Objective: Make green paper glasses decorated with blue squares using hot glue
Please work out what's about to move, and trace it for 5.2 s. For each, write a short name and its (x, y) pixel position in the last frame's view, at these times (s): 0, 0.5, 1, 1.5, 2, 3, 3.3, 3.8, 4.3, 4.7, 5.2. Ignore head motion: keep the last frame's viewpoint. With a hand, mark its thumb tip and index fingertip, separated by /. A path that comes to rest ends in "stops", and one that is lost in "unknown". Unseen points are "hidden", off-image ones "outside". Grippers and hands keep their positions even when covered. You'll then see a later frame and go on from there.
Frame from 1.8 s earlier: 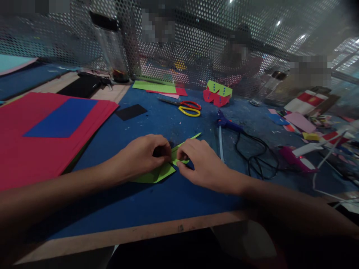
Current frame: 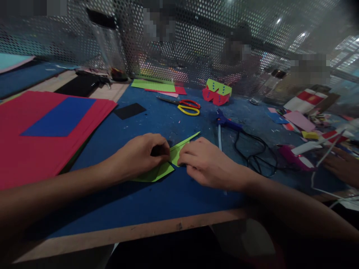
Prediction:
right hand: (188, 164)/(181, 168) (185, 165)/(173, 165) (182, 163)/(170, 163) (186, 163)/(175, 166) (189, 163)/(180, 169) (184, 162)/(170, 162) (182, 161)/(168, 160) (183, 162)/(170, 162) (185, 163)/(175, 166) (188, 165)/(179, 169) (190, 162)/(181, 167)

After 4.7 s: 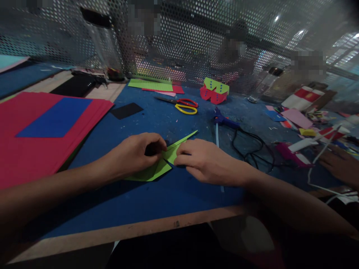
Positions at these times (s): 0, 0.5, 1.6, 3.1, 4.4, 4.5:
green paper glasses cutout: (165, 155) (165, 155) (165, 155) (165, 155) (170, 138) (170, 138)
left hand: (161, 155)/(165, 153) (160, 154)/(164, 152) (163, 153)/(164, 152) (160, 154)/(163, 155) (159, 147)/(164, 143) (158, 147)/(161, 144)
right hand: (185, 163)/(176, 168) (187, 161)/(178, 166) (178, 160)/(167, 161) (181, 148)/(177, 145) (187, 144)/(191, 145) (187, 144)/(191, 145)

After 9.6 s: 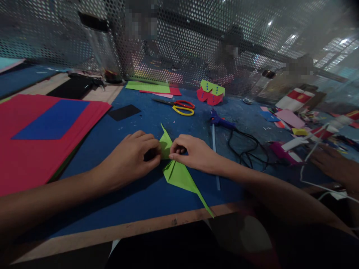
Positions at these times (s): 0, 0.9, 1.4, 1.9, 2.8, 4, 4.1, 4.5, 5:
left hand: (160, 155)/(158, 158) (159, 155)/(157, 158) (158, 156)/(159, 157) (161, 156)/(162, 161) (159, 162)/(166, 166) (155, 158)/(158, 166) (155, 158)/(158, 166) (153, 157)/(161, 163) (155, 164)/(167, 166)

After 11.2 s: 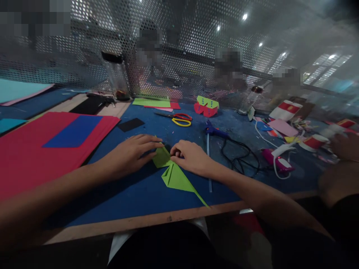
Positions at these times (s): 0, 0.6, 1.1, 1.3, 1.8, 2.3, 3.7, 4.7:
green paper glasses cutout: (171, 161) (170, 160) (176, 151) (164, 148) (156, 154) (145, 158) (145, 154) (141, 133)
left hand: (156, 150)/(165, 147) (157, 149)/(159, 150) (148, 136)/(150, 138) (145, 133)/(148, 136) (144, 131)/(146, 136) (146, 133)/(147, 137) (157, 143)/(163, 137) (148, 124)/(143, 128)
right hand: (172, 158)/(173, 157) (171, 155)/(171, 157) (179, 134)/(178, 138) (177, 139)/(174, 140) (170, 146)/(169, 144) (171, 142)/(171, 142) (177, 136)/(170, 131) (178, 133)/(175, 127)

